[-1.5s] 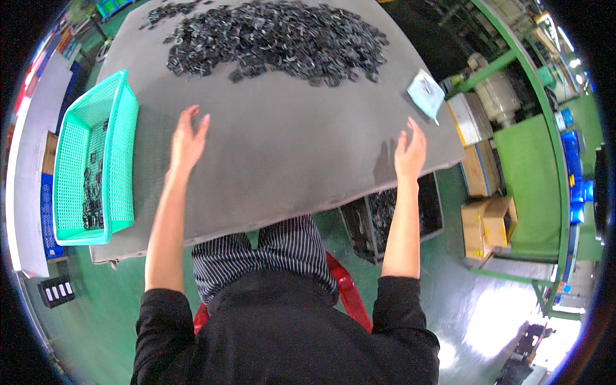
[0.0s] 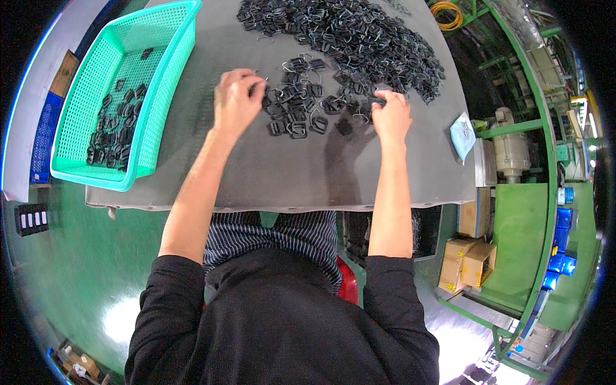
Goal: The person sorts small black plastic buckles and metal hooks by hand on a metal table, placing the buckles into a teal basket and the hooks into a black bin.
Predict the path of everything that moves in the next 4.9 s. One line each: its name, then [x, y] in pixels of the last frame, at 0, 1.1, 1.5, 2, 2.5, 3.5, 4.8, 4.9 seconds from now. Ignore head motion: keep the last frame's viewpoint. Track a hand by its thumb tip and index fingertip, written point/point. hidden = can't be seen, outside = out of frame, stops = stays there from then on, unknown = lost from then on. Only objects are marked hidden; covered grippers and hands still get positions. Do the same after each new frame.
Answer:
handful of black plastic buckles: hidden [269, 56] [244, 74] [219, 85] [251, 107] hidden hidden hidden
handful of black plastic buckles: [377, 101] [340, 74] [284, 85] [314, 68] [350, 92] [352, 96] hidden hidden
left hand: [264, 83]/[262, 81] [264, 62]/[262, 63] [240, 71]/[239, 76] [243, 87]/[227, 88] [225, 61]/[229, 64] [253, 117]/[241, 113] [133, 100]/[121, 89] [191, 109]/[182, 96]
right hand: [373, 103]/[375, 94] [333, 59]/[332, 60] [282, 93]/[289, 80] [314, 74]/[317, 72] [345, 69]/[341, 69] [356, 86]/[344, 81] [195, 49]/[200, 40] [256, 77]/[259, 68]

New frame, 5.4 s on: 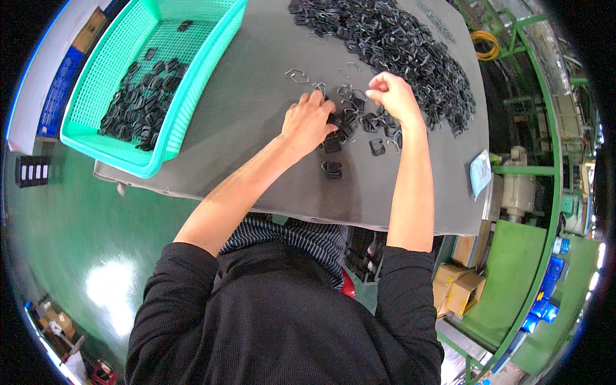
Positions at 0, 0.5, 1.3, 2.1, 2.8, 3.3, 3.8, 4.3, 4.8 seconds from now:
handful of black plastic buckles: [332, 120] [273, 103] [269, 89] [288, 106] [264, 112] [304, 130] [184, 90] hidden hidden
handful of black plastic buckles: hidden hidden [354, 106] [370, 139] [343, 144] [352, 163] [341, 160] hidden hidden
left hand: [332, 125]/[329, 110] [276, 107]/[270, 94] [274, 86]/[258, 77] [287, 99]/[279, 106] [286, 93]/[284, 102] [300, 126]/[289, 122] [213, 73]/[199, 72] [235, 160]/[229, 150] [251, 121]/[246, 118]
right hand: [363, 96]/[370, 89] [349, 98]/[353, 97] [358, 109]/[361, 107] [358, 127]/[362, 122] [336, 147]/[343, 139] [340, 171]/[348, 163] [340, 165]/[346, 156] [135, 66]/[148, 37] [396, 116]/[425, 118]

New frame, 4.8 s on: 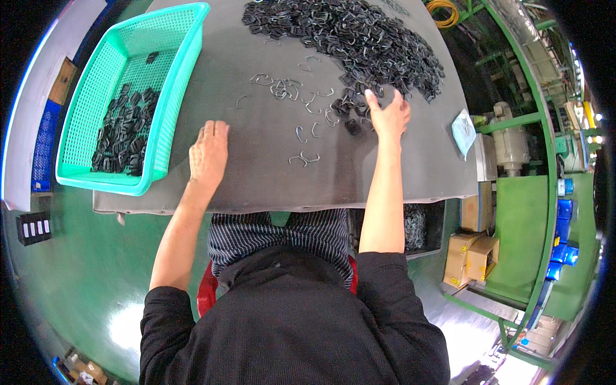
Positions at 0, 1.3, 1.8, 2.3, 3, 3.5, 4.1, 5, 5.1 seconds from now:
handful of black plastic buckles: hidden [286, 59] [316, 71] [306, 96] hidden hidden hidden hidden hidden
handful of black plastic buckles: hidden hidden hidden [375, 103] [235, 27] hidden hidden hidden hidden
handful of black plastic buckles: hidden hidden hidden hidden hidden [315, 121] [350, 133] [332, 124] [329, 124]
left hand: [227, 131]/[222, 130] [304, 43]/[304, 50] [321, 78]/[317, 73] [306, 97]/[297, 91] [206, 105]/[201, 100] [311, 128]/[305, 118] [347, 129]/[333, 118] [324, 95]/[343, 106] [323, 96]/[341, 106]
right hand: [362, 95]/[391, 90] [372, 98]/[378, 101] [385, 109]/[387, 110] [374, 83]/[367, 88] [214, 48]/[230, 42] [323, 54]/[328, 41] [365, 112]/[372, 113] [355, 109]/[363, 104] [355, 109]/[365, 104]

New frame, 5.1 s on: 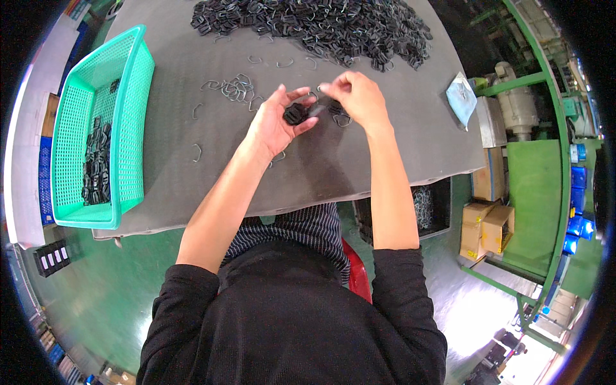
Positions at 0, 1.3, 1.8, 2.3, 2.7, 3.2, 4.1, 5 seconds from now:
bunch of metal hooks: [236, 89] [240, 143] [312, 140] hidden hidden hidden hidden hidden
clump of black buckles and metal hooks: hidden hidden hidden hidden hidden [345, 45] [270, 54] [279, 67]
left hand: [283, 85]/[307, 91] [99, 162]/[101, 172] [92, 161]/[90, 160] [77, 167]/[73, 155] [259, 91]/[251, 71] [308, 27]/[286, 8] [247, 45]/[247, 41] [286, 68]/[275, 51]
right hand: [324, 91]/[337, 83] [200, 186]/[184, 159] [269, 106]/[274, 83] [429, 165]/[438, 153] [423, 128]/[435, 116] [384, 30]/[396, 26] [256, 67]/[291, 42] [281, 82]/[284, 42]

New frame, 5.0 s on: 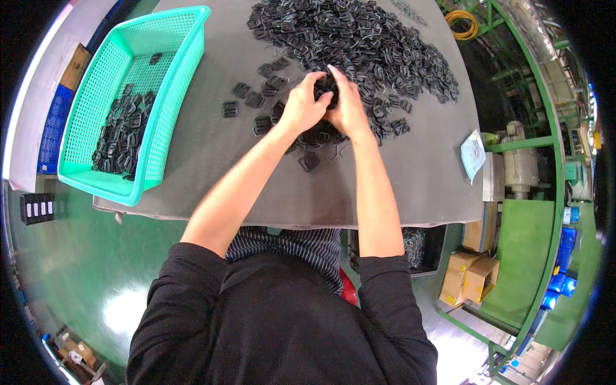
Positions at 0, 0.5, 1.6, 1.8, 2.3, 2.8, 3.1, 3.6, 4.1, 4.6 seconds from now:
clump of black buckles and metal hooks: [325, 92] [315, 120] hidden hidden hidden hidden hidden hidden hidden hidden
handful of black plastic buckles: hidden hidden [213, 116] [213, 119] [256, 92] [226, 64] [246, 66] hidden hidden hidden
handful of black plastic buckles: hidden hidden [279, 70] [292, 77] [313, 81] [319, 75] [281, 95] [251, 75] hidden hidden
left hand: [330, 94]/[324, 75] [285, 142]/[285, 130] [209, 97]/[222, 104] [208, 98]/[222, 102] [260, 95]/[247, 89] [244, 60]/[233, 65] [250, 61]/[237, 60] [231, 82]/[229, 91] [149, 94]/[144, 87] [248, 123]/[239, 108]
right hand: [321, 106]/[333, 69] [390, 106]/[381, 91] [272, 71]/[273, 68] [284, 86]/[287, 74] [310, 94]/[310, 74] [327, 66]/[317, 63] [276, 103]/[288, 92] [246, 85]/[256, 71] [185, 56]/[195, 36] [279, 106]/[287, 97]

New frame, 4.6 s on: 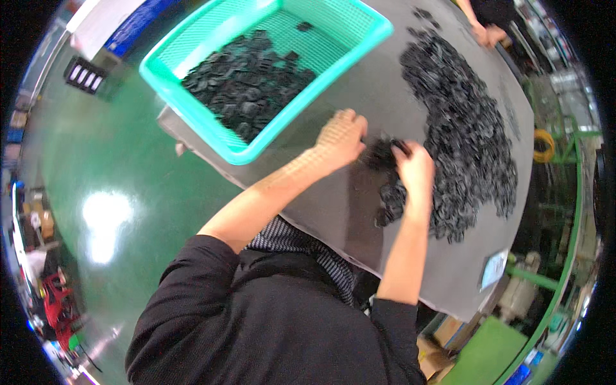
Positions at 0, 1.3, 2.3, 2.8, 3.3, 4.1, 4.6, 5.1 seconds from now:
handful of black plastic buckles: hidden [357, 133] [362, 99] hidden hidden hidden hidden hidden
handful of black plastic buckles: [399, 148] [421, 137] [369, 155] hidden hidden hidden hidden hidden
handful of black plastic buckles: hidden hidden hidden hidden hidden [361, 122] [355, 101] [337, 138]
handful of black plastic buckles: hidden hidden hidden hidden [406, 177] [381, 132] [375, 153] [413, 159]
left hand: [361, 145]/[362, 128] [362, 124]/[365, 125] [364, 109]/[350, 90] [342, 122]/[332, 108] [391, 160]/[395, 143] [367, 113]/[376, 102] [361, 103]/[359, 97] [341, 142]/[331, 130]
right hand: [394, 149]/[402, 145] [424, 124]/[417, 120] [367, 167]/[376, 152] [365, 53]/[381, 51] [398, 179]/[406, 179] [378, 137]/[391, 138] [375, 159]/[387, 160] [407, 166]/[420, 150]

